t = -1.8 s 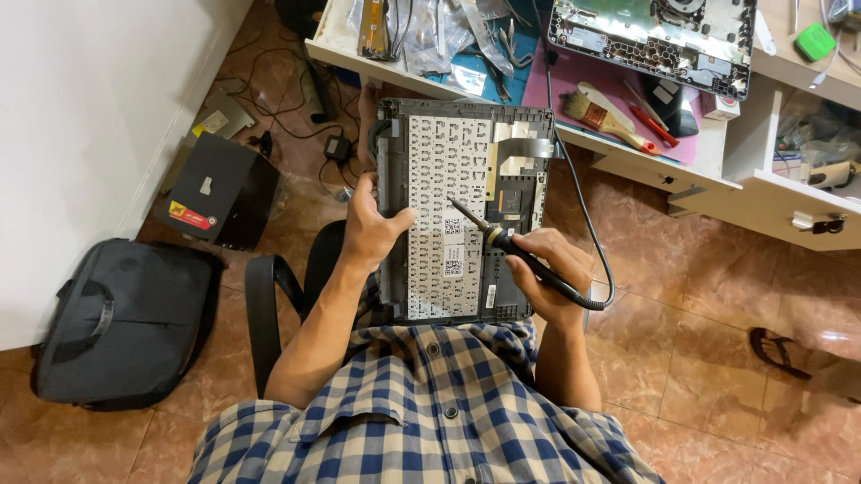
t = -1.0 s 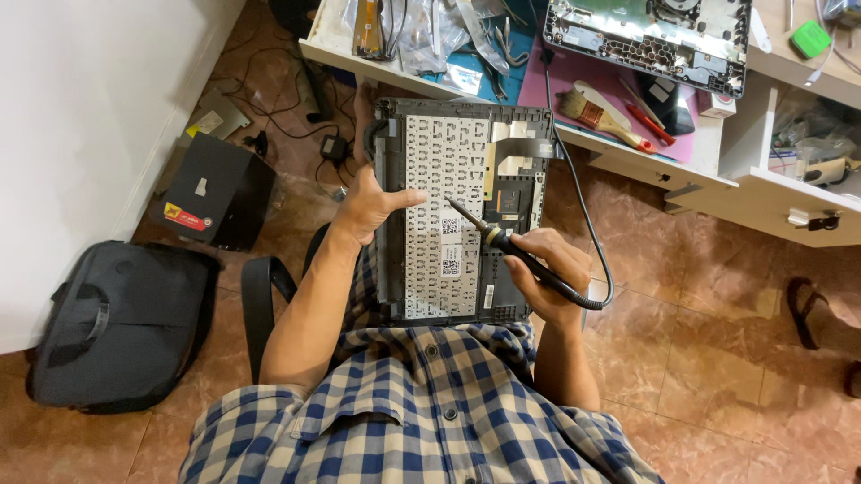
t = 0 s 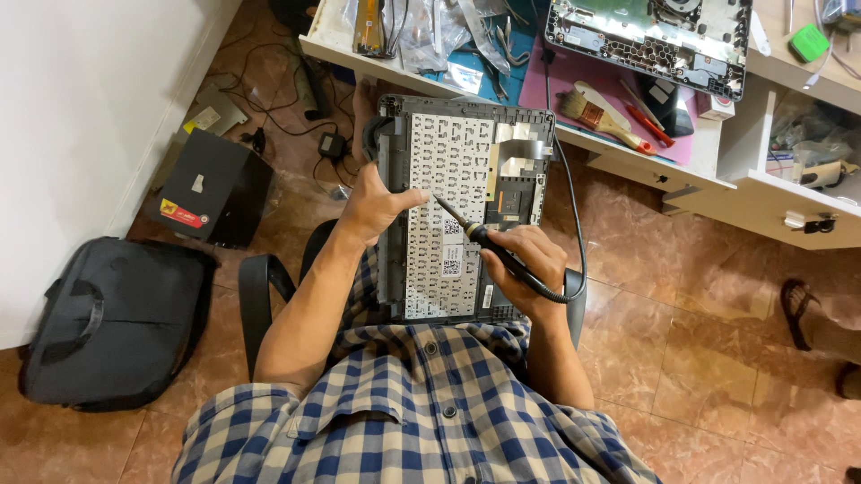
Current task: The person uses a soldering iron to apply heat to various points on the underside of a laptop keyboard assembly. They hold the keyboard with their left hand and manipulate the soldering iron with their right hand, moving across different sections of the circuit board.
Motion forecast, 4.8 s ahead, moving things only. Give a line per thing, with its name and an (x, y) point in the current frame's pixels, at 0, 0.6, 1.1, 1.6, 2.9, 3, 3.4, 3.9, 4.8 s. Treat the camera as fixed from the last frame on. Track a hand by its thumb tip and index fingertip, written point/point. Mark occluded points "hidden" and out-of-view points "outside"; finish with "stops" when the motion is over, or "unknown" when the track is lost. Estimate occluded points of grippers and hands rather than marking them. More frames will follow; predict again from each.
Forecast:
black corded soldering iron: (492, 243) (489, 240) (489, 241) (524, 234) (520, 236) (520, 237) (515, 231) (498, 220) (493, 214)
left hand: (441, 191)/(416, 179) (445, 193)/(418, 176) (446, 193)/(419, 179) (439, 196)/(413, 179) (413, 178)/(394, 157) (420, 165)/(408, 146) (427, 155)/(418, 121) (431, 155)/(411, 112) (434, 155)/(403, 115)
right hand: (482, 249)/(487, 236) (480, 246)/(484, 234) (477, 246)/(482, 236) (522, 243)/(526, 227) (518, 247)/(526, 230) (516, 247)/(524, 230) (514, 240)/(518, 225) (495, 229)/(500, 214) (487, 220)/(496, 208)

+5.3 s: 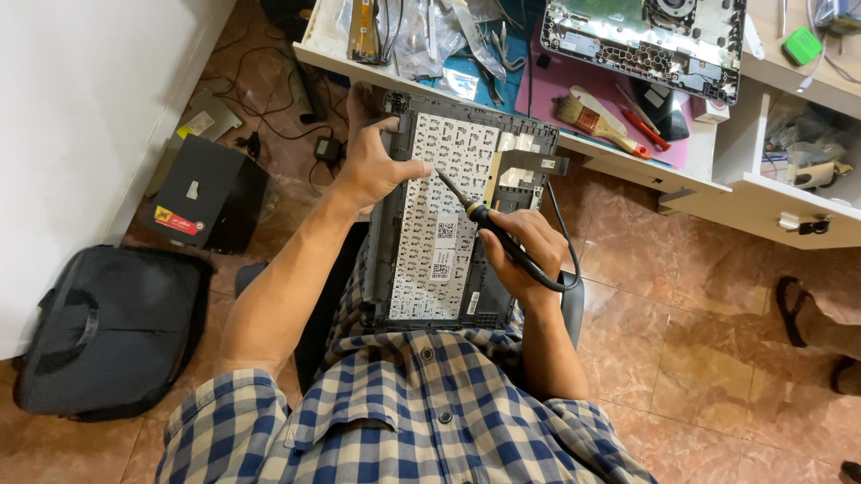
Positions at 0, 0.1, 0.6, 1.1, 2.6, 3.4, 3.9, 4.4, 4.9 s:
black corded soldering iron: (490, 225) (489, 223) (488, 222) (488, 221) (521, 227) (520, 225) (519, 223) (518, 215) (503, 215)
left hand: (433, 168)/(400, 127) (433, 167)/(407, 129) (441, 169)/(410, 127) (443, 171)/(410, 128) (426, 168)/(404, 132) (431, 155)/(398, 130) (433, 138)/(441, 107) (433, 146)/(459, 103) (427, 145)/(445, 128)
right hand: (484, 231)/(492, 217) (482, 232)/(490, 217) (482, 225)/(488, 213) (480, 223)/(486, 211) (518, 235)/(524, 222) (514, 234)/(523, 221) (519, 233)/(525, 217) (518, 226)/(522, 213) (497, 222)/(502, 209)

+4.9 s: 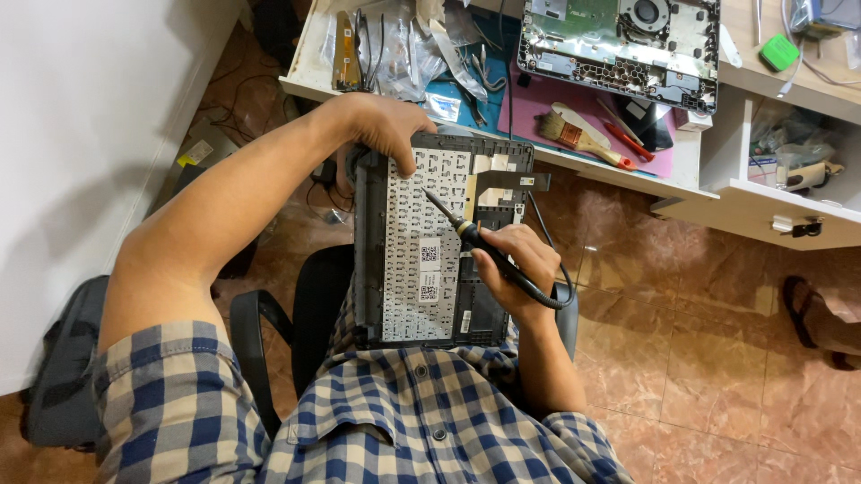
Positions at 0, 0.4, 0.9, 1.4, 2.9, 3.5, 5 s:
black laptop keyboard assembly with silver backplate: (439, 238) (437, 237) (436, 239) (432, 242) (427, 243) (422, 246) (420, 247)
black corded soldering iron: (480, 242) (473, 244) (470, 242) (466, 245) (466, 251) (452, 247) (454, 245)
left hand: (409, 172)/(427, 154) (407, 176)/(427, 147) (404, 174)/(429, 147) (401, 177)/(425, 154) (393, 180)/(417, 153) (395, 184)/(410, 157) (389, 182)/(408, 158)
right hand: (474, 249)/(480, 236) (467, 250)/(470, 237) (466, 250)/(469, 237) (460, 255)/(466, 240) (457, 261)/(464, 247) (443, 258)/(450, 243) (445, 250)/(449, 239)

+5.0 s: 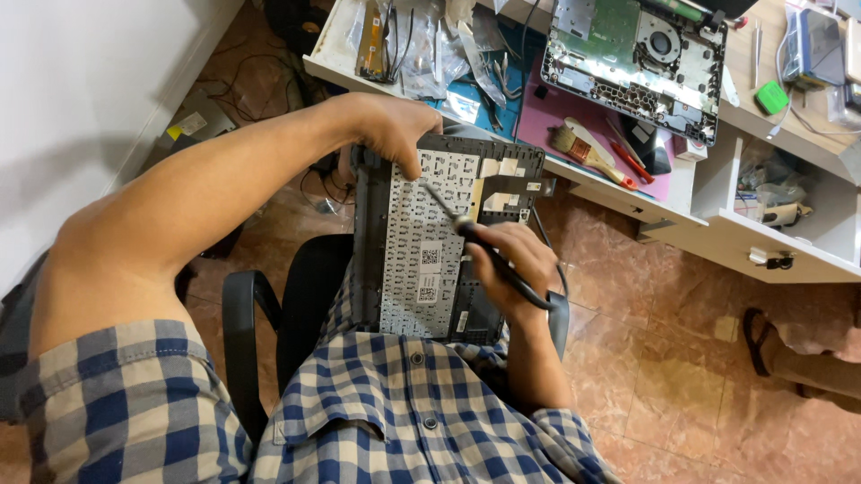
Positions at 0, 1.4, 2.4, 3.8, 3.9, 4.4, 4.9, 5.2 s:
black laptop keyboard assembly with silver backplate: (439, 239) (456, 239) (455, 240) (437, 231) (439, 231) (435, 229) (443, 223) (443, 225)
black corded soldering iron: (478, 239) (507, 247) (540, 260) (550, 253) (550, 253) (527, 244) (483, 213) (475, 210)
left hand: (410, 173)/(428, 152) (437, 172)/(460, 147) (447, 164)/(459, 141) (403, 134)/(397, 129) (388, 127)/(383, 111) (378, 145)/(368, 142) (392, 144)/(392, 140) (395, 151)/(393, 144)
right hand: (469, 244)/(473, 233) (503, 258)/(512, 246) (535, 273)/(545, 258) (554, 268)/(557, 249) (548, 270)/(558, 253) (524, 256)/(531, 239) (477, 226)/(481, 209) (464, 219)/(470, 203)

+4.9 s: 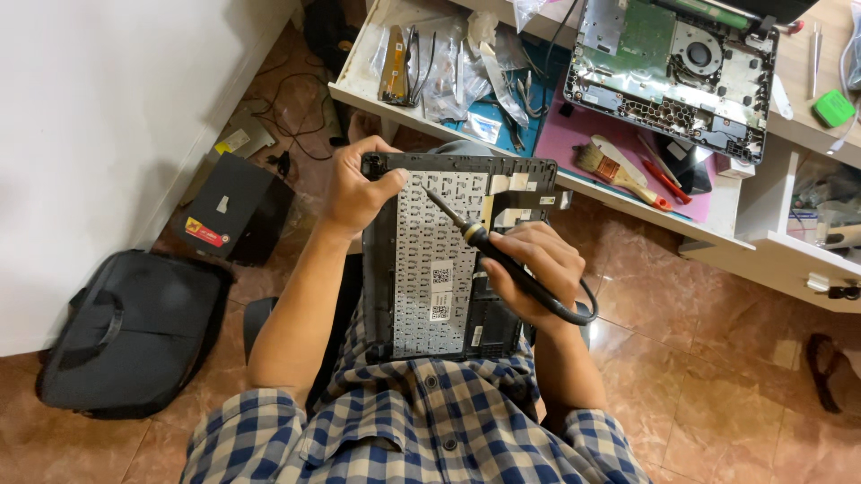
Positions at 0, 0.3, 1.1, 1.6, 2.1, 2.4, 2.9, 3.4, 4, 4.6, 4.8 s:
black laptop keyboard assembly with silver backplate: (451, 255) (449, 258) (446, 263) (450, 268) (454, 275) (456, 275) (454, 273) (452, 272) stops
black corded soldering iron: (490, 247) (481, 244) (476, 244) (523, 257) (515, 269) (510, 268) (504, 265) (496, 260) (494, 261) (553, 264) (551, 265)
left hand: (406, 172)/(406, 168) (408, 180)/(407, 173) (406, 183)/(407, 179) (411, 186)/(409, 176) (425, 186)/(433, 184) (437, 189)/(435, 188) (438, 186)/(434, 182) (434, 187)/(433, 181) (435, 186)/(433, 182) (426, 191)/(427, 185) (426, 188)/(430, 183)
right hand: (483, 261)/(489, 242) (470, 254)/(477, 237) (467, 249)/(475, 236) (517, 273)/(526, 252) (507, 282)/(517, 264) (502, 281)/(510, 262) (495, 278)/(503, 261) (491, 273)/(499, 256) (490, 272)/(496, 255) (548, 283)/(553, 259) (542, 279)/(553, 261)

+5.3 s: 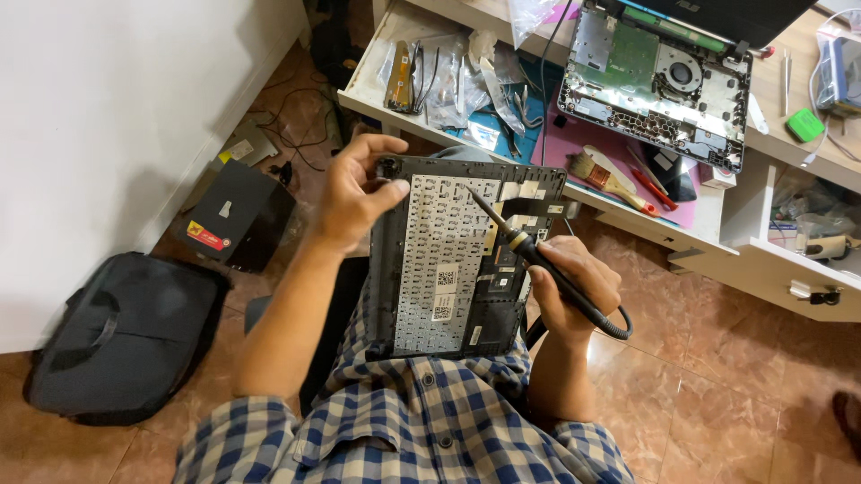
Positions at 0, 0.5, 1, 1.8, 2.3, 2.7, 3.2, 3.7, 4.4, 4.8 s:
black corded soldering iron: (531, 253) (489, 252) (478, 250) (475, 249) (500, 260) (486, 260) (478, 259) (478, 257) (520, 272) (509, 268)
left hand: (411, 188)/(407, 146) (412, 188)/(383, 151) (410, 193)/(382, 161) (409, 193)/(384, 167) (413, 197)/(401, 186) (413, 196)/(400, 168) (414, 198)/(399, 166) (413, 197)/(397, 165) (414, 197)/(396, 166) (411, 199)/(396, 174)
right hand: (528, 268)/(540, 250) (483, 266)/(490, 248) (471, 262)/(477, 246) (466, 258)/(476, 246) (493, 276)/(500, 258) (478, 273)/(484, 256) (470, 269)/(476, 253) (469, 266)/(476, 253) (513, 293)/(526, 271) (502, 286)/(514, 267)

